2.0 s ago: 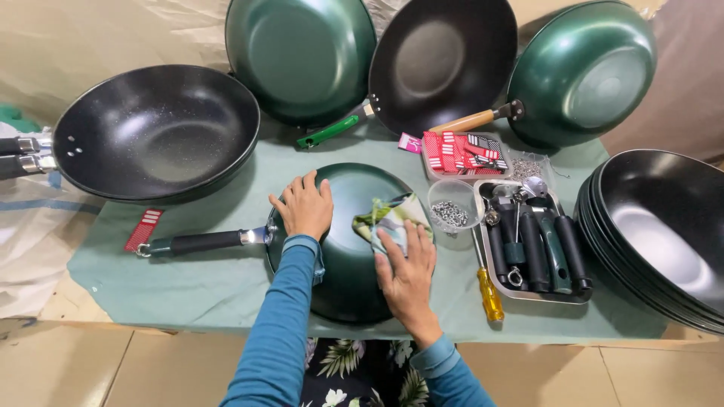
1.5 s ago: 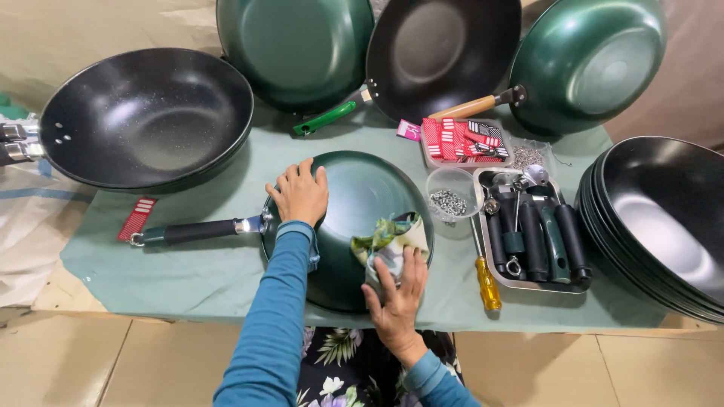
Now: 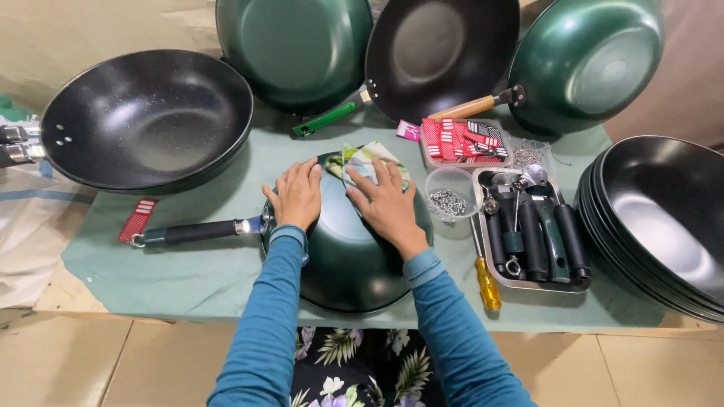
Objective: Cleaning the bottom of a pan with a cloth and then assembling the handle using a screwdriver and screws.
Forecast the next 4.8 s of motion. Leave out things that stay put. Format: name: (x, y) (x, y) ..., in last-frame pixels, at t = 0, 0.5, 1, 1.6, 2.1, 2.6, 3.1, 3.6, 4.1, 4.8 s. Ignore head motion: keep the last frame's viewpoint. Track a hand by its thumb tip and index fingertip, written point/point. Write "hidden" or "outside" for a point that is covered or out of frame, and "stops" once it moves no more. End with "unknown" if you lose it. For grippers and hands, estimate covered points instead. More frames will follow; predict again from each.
green and white floral cloth: (368, 170) (365, 169) (352, 194) (354, 179) (367, 179) (350, 196) (359, 165) (366, 162) (339, 167) (338, 219)
left hand: (317, 164)/(314, 162) (318, 161)/(313, 161) (312, 158)/(311, 161) (314, 161)/(310, 162) (317, 161)/(311, 160) (310, 159)/(307, 159) (309, 158)/(304, 161) (308, 158)/(302, 162) (328, 167)/(325, 147) (373, 233)/(351, 207)
right hand: (348, 189)/(348, 172) (350, 194)/(347, 174) (334, 233)/(325, 208) (336, 211)/(330, 188) (358, 207)/(353, 185) (331, 239)/(324, 211) (342, 186)/(341, 166) (352, 183)/(348, 165) (317, 201)/(320, 186) (379, 175)/(367, 161)

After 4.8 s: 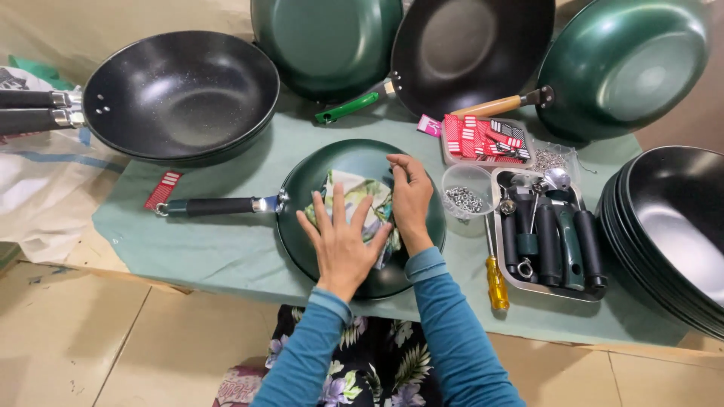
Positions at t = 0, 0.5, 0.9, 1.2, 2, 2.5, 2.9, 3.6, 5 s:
green and white floral cloth: (356, 207) (306, 186) (332, 252) (344, 255) (362, 242) (322, 180) (360, 225) (339, 188) (352, 223)
left hand: (390, 223)/(371, 196) (310, 182)/(294, 175) (360, 273)/(327, 242) (377, 283)/(348, 248) (397, 272)/(382, 238) (341, 178)/(311, 163) (397, 259)/(381, 217) (370, 197)/(345, 171) (388, 243)/(359, 212)

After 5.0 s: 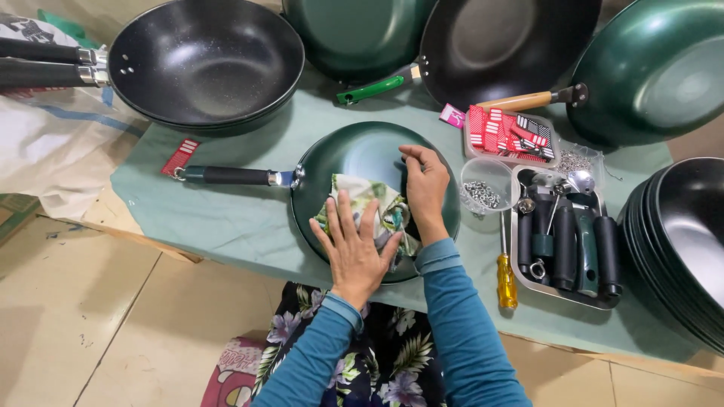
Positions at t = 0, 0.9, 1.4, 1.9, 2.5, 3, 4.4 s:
green and white floral cloth: (366, 210) (372, 203) (372, 166) (365, 161) (361, 163) (360, 173) (348, 184)
left hand: (401, 233)/(374, 199) (410, 230)/(391, 197) (407, 181)/(389, 156) (397, 166)/(378, 144) (389, 166)/(369, 144) (386, 180)/(364, 155) (369, 193)/(354, 168)

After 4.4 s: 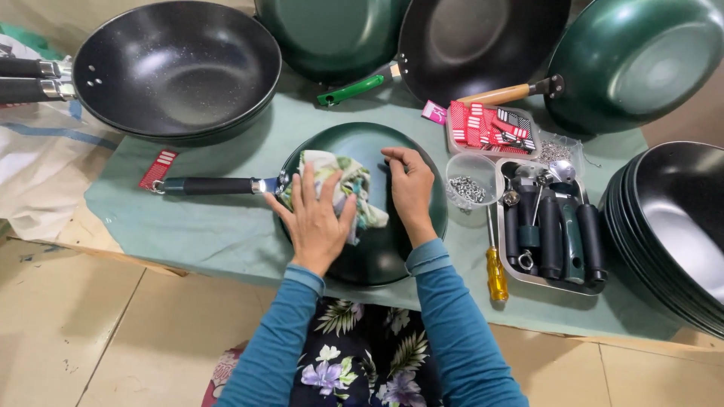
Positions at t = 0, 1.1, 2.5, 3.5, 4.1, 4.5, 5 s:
green and white floral cloth: (334, 189) (325, 224) (372, 156) (439, 167) (464, 204) (510, 249) (515, 297)
left hand: (355, 196)/(339, 172) (352, 248)/(326, 217) (363, 169)/(365, 128) (388, 165)/(372, 149) (398, 179)/(385, 156) (450, 252)/(450, 231) (437, 256)/(445, 245)
right hand: (395, 161)/(383, 150) (394, 164)/(383, 152) (362, 153)/(365, 124) (397, 199)/(418, 175) (422, 201)/(434, 177) (471, 245)/(474, 229) (459, 225)/(461, 207)

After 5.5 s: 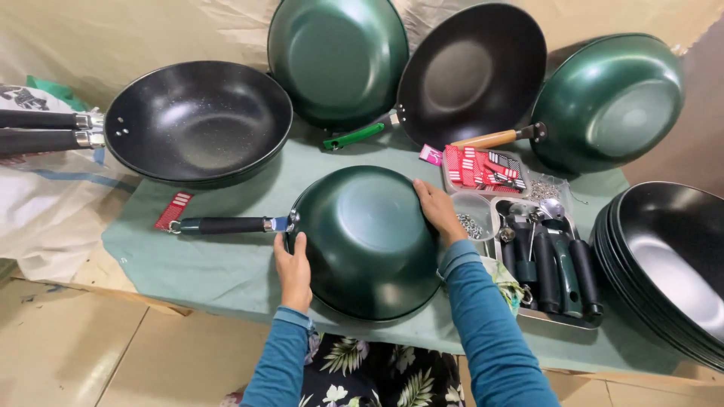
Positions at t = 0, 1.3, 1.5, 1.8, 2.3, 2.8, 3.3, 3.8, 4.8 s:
green wok with black interior and black handle: (366, 242) (363, 214) (369, 193) (372, 194) (379, 229) (377, 235) (376, 231) stops
green and white floral cloth: (498, 285) (498, 285) (498, 285) (498, 285) (498, 285) (498, 285) (484, 302) (496, 284) (159, 212)
left hand: (301, 233)/(277, 233) (254, 231)/(272, 233) (260, 213)/(275, 215) (258, 207)/(274, 201) (281, 203)/(278, 196) (259, 227)/(276, 207) (257, 231)/(271, 224) (200, 230)/(216, 214) (153, 224)/(188, 211)
right hand: (416, 180)/(415, 183) (442, 133)/(436, 143) (466, 111)/(452, 121) (494, 125)/(468, 144) (499, 207)/(468, 236) (466, 257)/(452, 282) (471, 300)/(474, 272) (510, 272)/(517, 263) (196, 217)/(174, 205)

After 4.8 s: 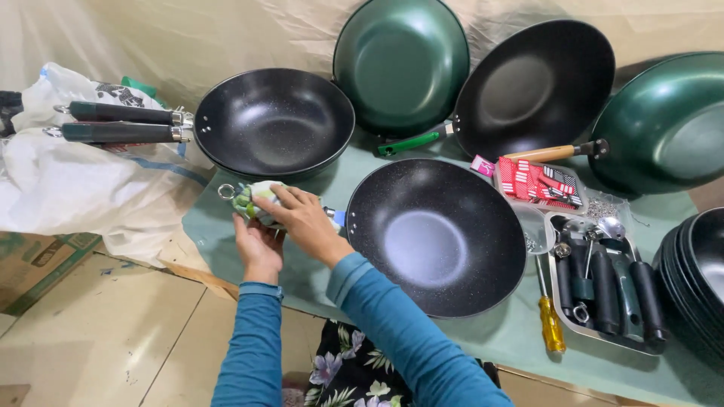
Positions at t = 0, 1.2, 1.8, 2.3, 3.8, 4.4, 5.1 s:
green and white floral cloth: (262, 203) (383, 218) (454, 258) (417, 281) (466, 209) (454, 254) (388, 250)
left hand: (231, 215)/(259, 206) (290, 226)/(282, 223) (349, 229)/(325, 223) (348, 228)/(340, 225) (344, 233)/(341, 227) (339, 244)/(338, 234) (340, 242)/(336, 234)
right hand: (272, 212)/(256, 199) (383, 204)/(387, 187) (454, 275)/(436, 253) (422, 305)/(397, 281) (460, 223)/(446, 208) (448, 282)/(436, 249) (382, 275)/(369, 243)

